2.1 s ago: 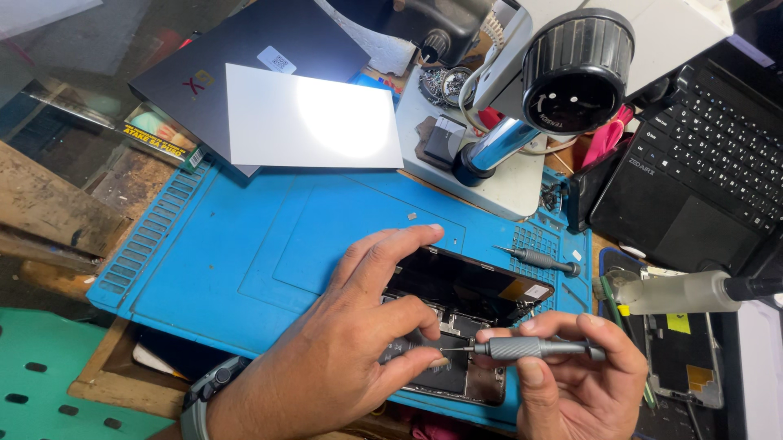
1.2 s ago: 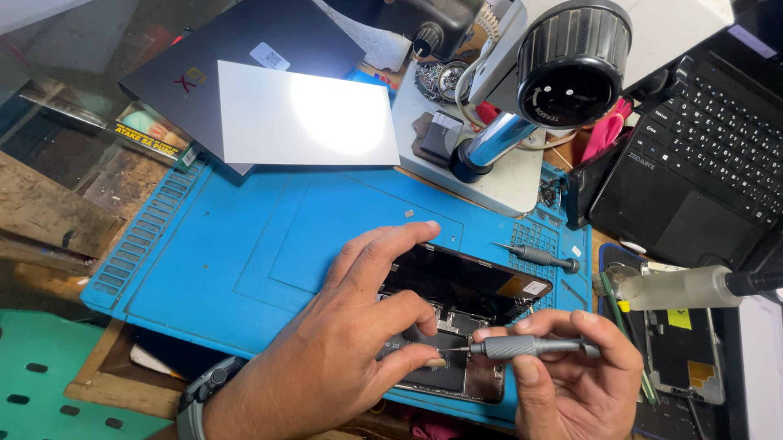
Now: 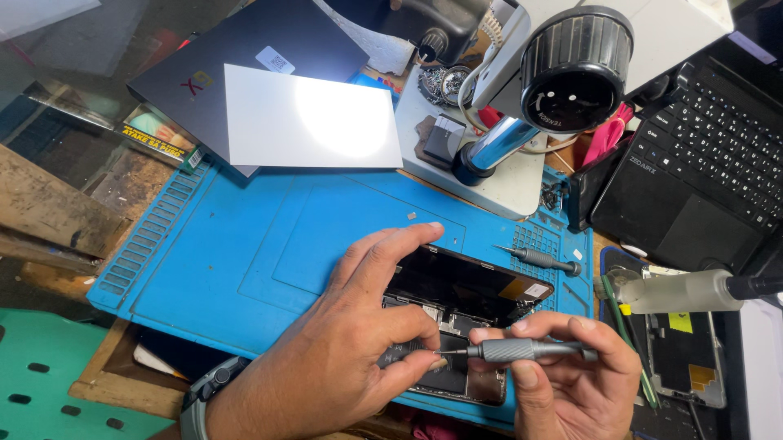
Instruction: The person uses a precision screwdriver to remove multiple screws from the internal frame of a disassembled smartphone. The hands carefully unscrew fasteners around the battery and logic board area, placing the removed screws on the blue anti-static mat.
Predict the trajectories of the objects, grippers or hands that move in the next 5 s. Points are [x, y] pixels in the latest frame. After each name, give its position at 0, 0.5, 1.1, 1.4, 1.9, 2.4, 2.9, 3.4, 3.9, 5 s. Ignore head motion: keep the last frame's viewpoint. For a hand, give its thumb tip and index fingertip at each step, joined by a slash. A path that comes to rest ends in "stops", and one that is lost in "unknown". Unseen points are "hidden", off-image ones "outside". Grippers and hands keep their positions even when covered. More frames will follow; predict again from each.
gray precision screwdriver with silver cap: [517, 350] [523, 360] [520, 368] [517, 367] [537, 364] [521, 328] [514, 328] [512, 327] [510, 325] [498, 327]
left hand: [438, 370]/[420, 355] [434, 365]/[417, 355] [434, 367]/[418, 357] [434, 367]/[417, 356] [435, 369]/[433, 323] [435, 363]/[440, 311] [432, 362]/[432, 290] [433, 357]/[419, 284] stops
right hand: [523, 359]/[578, 318] [528, 367]/[594, 331] [523, 379]/[592, 354] [519, 378]/[587, 353] [537, 373]/[616, 347] [519, 347]/[578, 307] [511, 346]/[560, 301] unknown

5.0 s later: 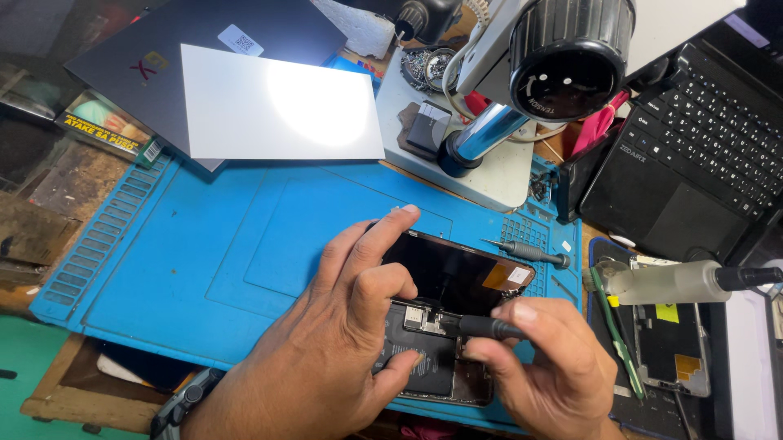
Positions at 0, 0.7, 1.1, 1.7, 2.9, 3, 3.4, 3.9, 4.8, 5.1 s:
gray precision screwdriver with silver cap: [486, 328] [486, 319] [489, 315] [487, 319] [532, 230] [519, 228] [485, 235] [522, 237] [528, 335] [521, 338]
opened smartphone with hinged screen: [438, 317] [437, 317] [437, 317] [440, 318] [455, 344] [451, 341] [451, 341] [454, 347] [433, 344] [431, 346]
left hand: [418, 364]/[401, 290] [417, 366]/[403, 291] [417, 366]/[404, 290] [418, 368]/[406, 290] [431, 363]/[426, 334] [433, 366]/[425, 334] [433, 367]/[417, 340] [436, 366]/[424, 340] [430, 366]/[419, 336] [428, 368]/[416, 344]
right hand: [477, 345]/[530, 297] [486, 341]/[526, 283] [485, 339]/[527, 282] [481, 334]/[525, 279] [522, 243]/[568, 205] [512, 243]/[552, 208] [484, 248]/[514, 217] [523, 247]/[564, 217] [533, 338]/[588, 320] [524, 342]/[585, 322]

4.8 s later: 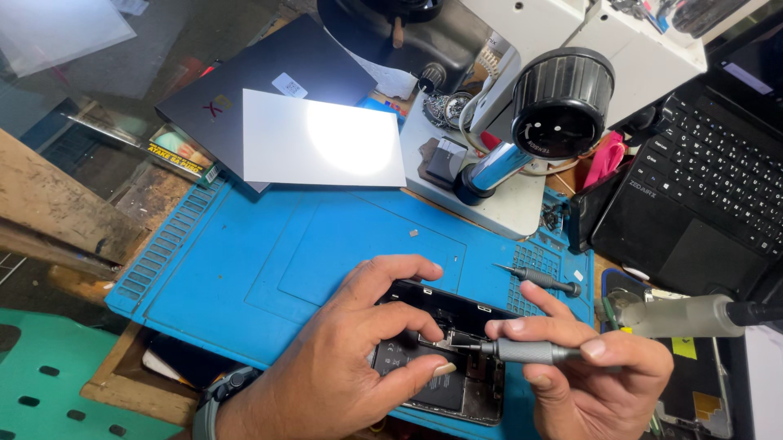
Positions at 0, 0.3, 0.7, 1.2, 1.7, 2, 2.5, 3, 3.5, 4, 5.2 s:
gray precision screwdriver with silver cap: [533, 352] [527, 355] [523, 355] [523, 357] [518, 355] [520, 353] [519, 354] [549, 374] [609, 322] [596, 304] [514, 280]
opened smartphone with hinged screen: [440, 352] [439, 354] [438, 353] [441, 355] [438, 355] [438, 354] [438, 355] [445, 371] [442, 362] [434, 371] [441, 370]
left hand: [437, 373]/[428, 344] [435, 374]/[425, 351] [432, 368]/[421, 354] [429, 364]/[421, 351] [430, 363]/[419, 352] [430, 364]/[419, 352] [427, 363]/[418, 354] [426, 367]/[416, 354] [396, 411]/[392, 408] outside [441, 278]/[453, 279]
right hand: [539, 355]/[592, 340] [529, 358]/[588, 342] [524, 359]/[583, 344] [526, 360]/[584, 343] [520, 361]/[578, 343] [523, 359]/[578, 343] [524, 359]/[581, 342] [565, 381]/[612, 360] [634, 330]/[662, 301] [622, 305]/[652, 271] [515, 293]/[500, 263]

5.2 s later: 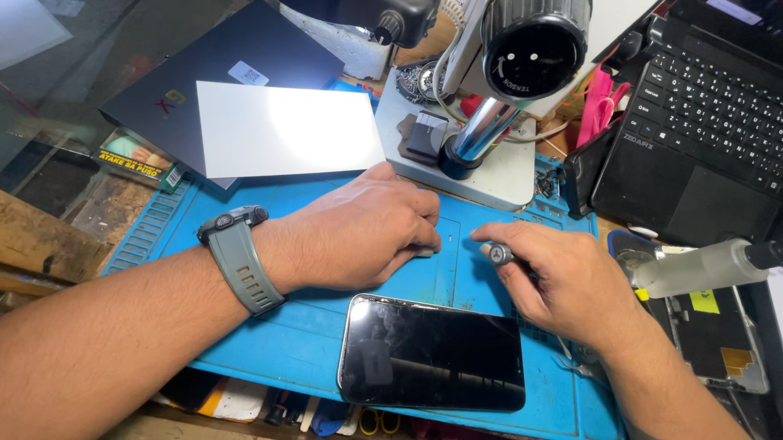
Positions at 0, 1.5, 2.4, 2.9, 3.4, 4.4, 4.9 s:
gray precision screwdriver with silver cap: [495, 252] [487, 335] [535, 236] [495, 239] [487, 243] [533, 300] [510, 310]
left hand: [420, 260]/[433, 258] [400, 413]/[407, 323] [389, 364]/[420, 323] [395, 374]/[438, 343] [384, 353]/[416, 351] [410, 344]/[405, 316] [409, 358]/[399, 335]
right hand: [498, 265]/[478, 236] [486, 420]/[471, 319] [533, 241]/[514, 231] [509, 241]/[509, 203] [498, 248]/[500, 217] [565, 305]/[591, 258] [528, 314]/[568, 278]

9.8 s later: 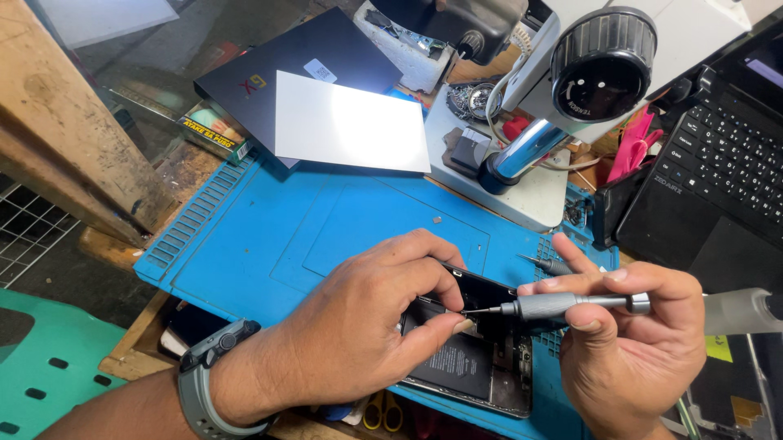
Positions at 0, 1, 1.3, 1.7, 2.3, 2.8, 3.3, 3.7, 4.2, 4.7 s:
gray precision screwdriver with silver cap: [555, 306] [553, 307] [550, 308] [549, 310] [550, 309] [552, 311] [549, 311] [560, 308] [573, 294] [570, 299]
opened smartphone with hinged screen: [466, 339] [466, 337] [463, 338] [463, 338] [464, 337] [464, 339] [464, 339] [467, 342] [470, 328] [475, 324]
left hand: [455, 328]/[441, 311] [451, 322]/[441, 312] [449, 322]/[440, 312] [452, 323]/[440, 312] [456, 330]/[440, 314] [452, 324]/[439, 314] [454, 325]/[439, 315] [456, 329]/[448, 304] [459, 324]/[453, 291] [472, 329]/[463, 304]
right hand: [582, 307]/[613, 286] [575, 311]/[609, 285] [569, 314]/[611, 288] [569, 314]/[609, 288] [573, 316]/[610, 288] [575, 314]/[611, 290] [572, 315]/[611, 291] [588, 316]/[617, 293] [608, 301]/[628, 280] [610, 296]/[623, 276]

